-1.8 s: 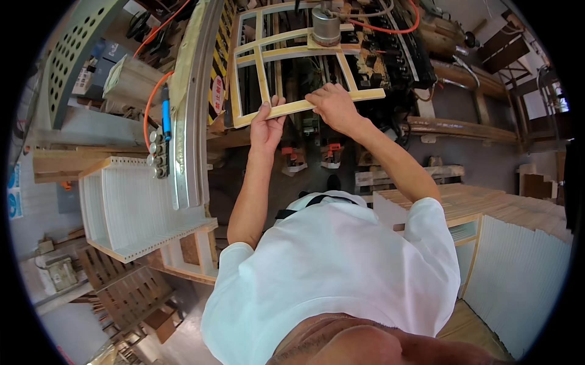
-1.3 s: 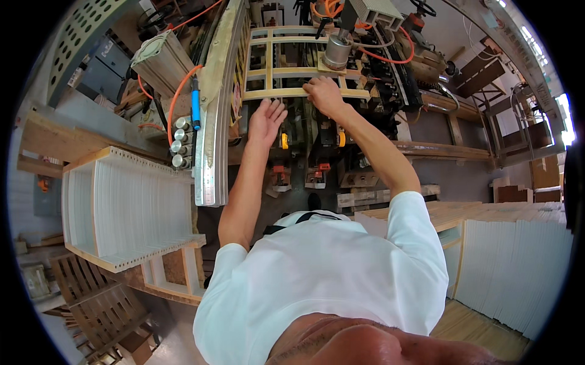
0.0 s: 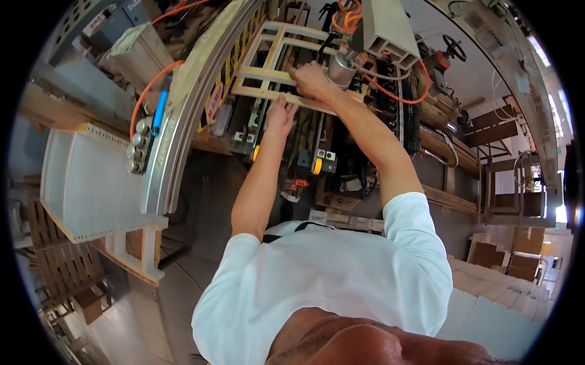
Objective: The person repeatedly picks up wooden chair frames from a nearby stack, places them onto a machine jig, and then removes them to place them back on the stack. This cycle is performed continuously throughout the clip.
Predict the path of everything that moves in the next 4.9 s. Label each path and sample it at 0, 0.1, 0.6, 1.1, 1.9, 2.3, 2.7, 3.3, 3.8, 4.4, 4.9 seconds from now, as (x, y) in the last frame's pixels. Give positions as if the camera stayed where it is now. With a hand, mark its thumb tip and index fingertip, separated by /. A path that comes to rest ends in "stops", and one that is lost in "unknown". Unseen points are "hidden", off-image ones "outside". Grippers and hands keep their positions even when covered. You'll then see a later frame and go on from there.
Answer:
wooden chair frame: (294, 70) (295, 71) (279, 161) (241, 237) (231, 234) (228, 245) (206, 288) (133, 299) (134, 233) (129, 240) (127, 239)
wooden chair frame: (297, 53) (298, 53) (292, 59) (295, 58) (302, 61) (297, 60) (294, 58) (303, 72) stops
left hand: (280, 95)/(285, 92) (281, 97)/(286, 94) (274, 200)/(274, 191) (235, 265)/(235, 259) (225, 239)/(225, 239) (221, 250)/(220, 248) (204, 301)/(203, 297) (130, 325)/(131, 317) (118, 245)/(122, 253) (149, 247)/(144, 244) (155, 241)/(144, 235)
right hand: (302, 83)/(299, 77) (303, 84)/(300, 78) (301, 83)/(299, 80) (297, 77)/(291, 68) (288, 80)/(284, 78) (291, 79)/(287, 77) (289, 77)/(289, 73) (225, 181)/(225, 172) (297, 277)/(301, 270) (270, 264)/(273, 256) (371, 302)/(384, 300)

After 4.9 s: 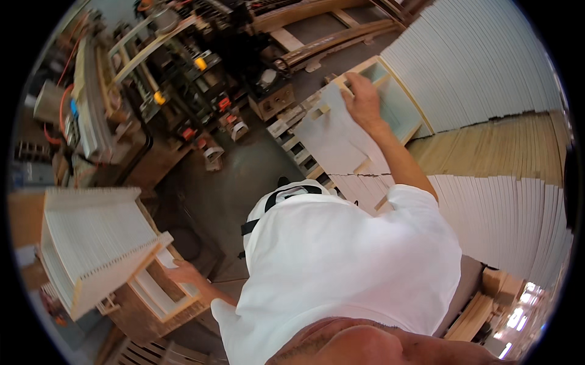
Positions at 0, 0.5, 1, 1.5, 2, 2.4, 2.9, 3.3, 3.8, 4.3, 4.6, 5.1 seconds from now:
wooden chair frame: (146, 44) (146, 44) (146, 44) (146, 44) (146, 44) (146, 44) (146, 44) (146, 44) (146, 44) (148, 37) (151, 47) (171, 84)
wooden chair frame: (384, 105) (385, 103) (255, 53) (159, 72) (157, 65) (163, 61) (158, 57) (155, 56) (142, 29) (143, 28) (142, 28) (142, 34)
left hand: (173, 255)/(162, 261) (258, 142)/(250, 137) (228, 92)/(238, 85) (152, 111)/(158, 105) (151, 111)/(156, 104) (149, 115)/(153, 108) (150, 113)/(153, 106) (147, 107)/(150, 101) (133, 76)/(142, 72) (135, 64)/(152, 61) (147, 72)/(156, 65) (182, 125)/(190, 115)
right hand: (348, 94)/(353, 80) (375, 131)/(380, 123) (282, 103)/(276, 87) (199, 92)/(192, 83) (196, 89)/(189, 80) (195, 91)/(188, 83) (196, 85)/(187, 77) (193, 77)/(184, 69) (160, 47)/(161, 47) (156, 50)/(154, 49) stops

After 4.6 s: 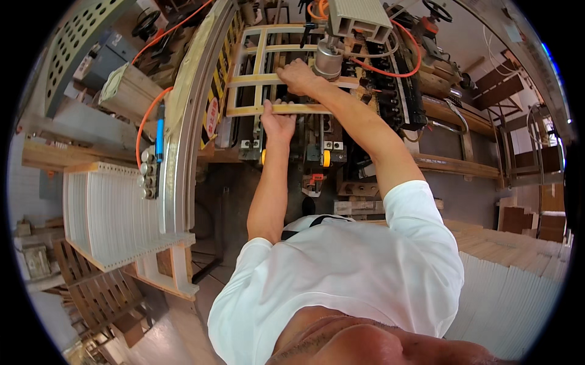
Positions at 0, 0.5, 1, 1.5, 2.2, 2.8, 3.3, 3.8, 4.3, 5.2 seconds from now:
wooden chair frame: (285, 80) (279, 177) (261, 244) (249, 254) (248, 263) (172, 329) (160, 275) (160, 262) stops
wooden chair frame: (288, 53) (284, 58) (284, 58) (282, 58) (286, 55) (288, 72) stops
wooden chair frame: hidden hidden hidden hidden hidden hidden hidden hidden (407, 297) (421, 291)
left hand: (265, 102)/(279, 98) (265, 210)/(277, 206) (246, 258)/(254, 257) (241, 256)/(243, 258) (236, 268)/(240, 268) (187, 351)/(185, 345) (148, 299)/(152, 292) (158, 270)/(152, 275) (179, 266)/(172, 264) (298, 274)/(295, 266)
right hand: (291, 84)/(286, 76) (290, 82)/(287, 79) (284, 77)/(277, 69) (285, 78)/(282, 76) (289, 79)/(286, 69) (247, 99)/(249, 87) (280, 243)/(280, 235) (319, 267)/(324, 260) (313, 274)/(316, 266) (400, 302)/(405, 297)

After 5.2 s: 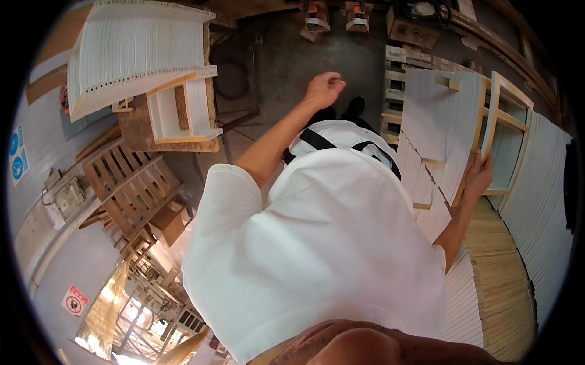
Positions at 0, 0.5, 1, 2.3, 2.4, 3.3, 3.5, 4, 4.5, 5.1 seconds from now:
wooden chair frame: hidden hidden hidden hidden hidden hidden hidden hidden outside (287, 62)
wooden chair frame: (505, 135) outside outside outside outside hidden hidden hidden hidden hidden
left hand: (343, 85)/(339, 78) (338, 2)/(357, 2) outside outside outside outside unknown
right hand: (478, 149)/(482, 148) (408, 57)/(410, 36) outside outside outside unknown

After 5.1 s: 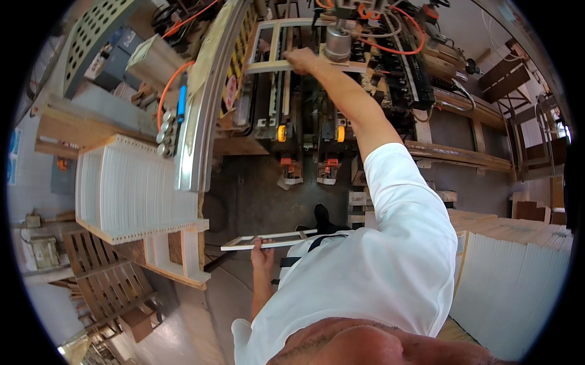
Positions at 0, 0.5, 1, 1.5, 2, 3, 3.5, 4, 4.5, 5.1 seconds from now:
wooden chair frame: (271, 240) (273, 219) (265, 235) (226, 282) (161, 279) (167, 250) (173, 251) stops
wooden chair frame: hidden hidden hidden hidden hidden (423, 288) (427, 285) (436, 276) (426, 253) (319, 158)
left hand: (256, 238)/(260, 238) (259, 228)/(263, 229) (257, 239)/(260, 240) (235, 295)/(233, 290) (160, 302)/(160, 293) (190, 242)/(183, 241) (192, 244)/(181, 241) (302, 232)/(300, 223) (358, 239)/(363, 230) (272, 159)/(284, 154)
right hand: (296, 65)/(291, 59) (298, 63)/(294, 62) (299, 62)/(297, 59) (303, 64)/(301, 48) (279, 158)/(278, 149) (308, 239)/(311, 229) (405, 259)/(417, 253) (410, 286)/(417, 281) (395, 276)/(406, 268) (330, 199)/(331, 185)

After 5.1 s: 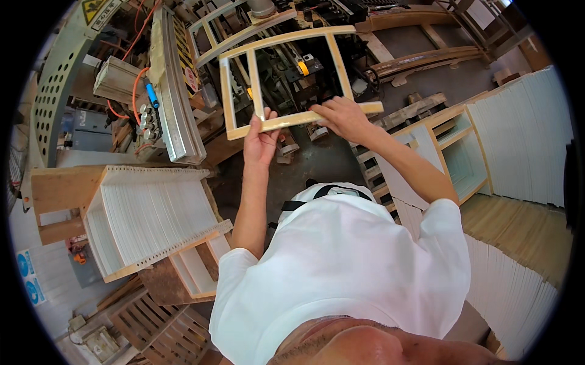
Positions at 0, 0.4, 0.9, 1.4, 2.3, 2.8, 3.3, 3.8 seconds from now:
wooden chair frame: (234, 26) (234, 26) (234, 26) (234, 26) (258, 80) (279, 163) (296, 205) (292, 209)
wooden chair frame: (288, 78) (251, 67) (240, 36) (223, 17) (218, 24) (219, 30) (226, 23) (223, 25)
left hand: (254, 119)/(263, 111) (234, 102)/(239, 96) (220, 77)/(228, 71) (231, 55)/(244, 52) (273, 115)/(280, 108) (292, 203)/(295, 194) (287, 216)/(292, 216) (285, 227)/(288, 224)
right hand: (323, 123)/(317, 108) (292, 91)/(283, 80) (270, 55)/(263, 51) (247, 33)/(246, 32) (243, 39)/(237, 40) (238, 39)/(228, 37) (234, 44)/(228, 44) (233, 43)/(230, 44)

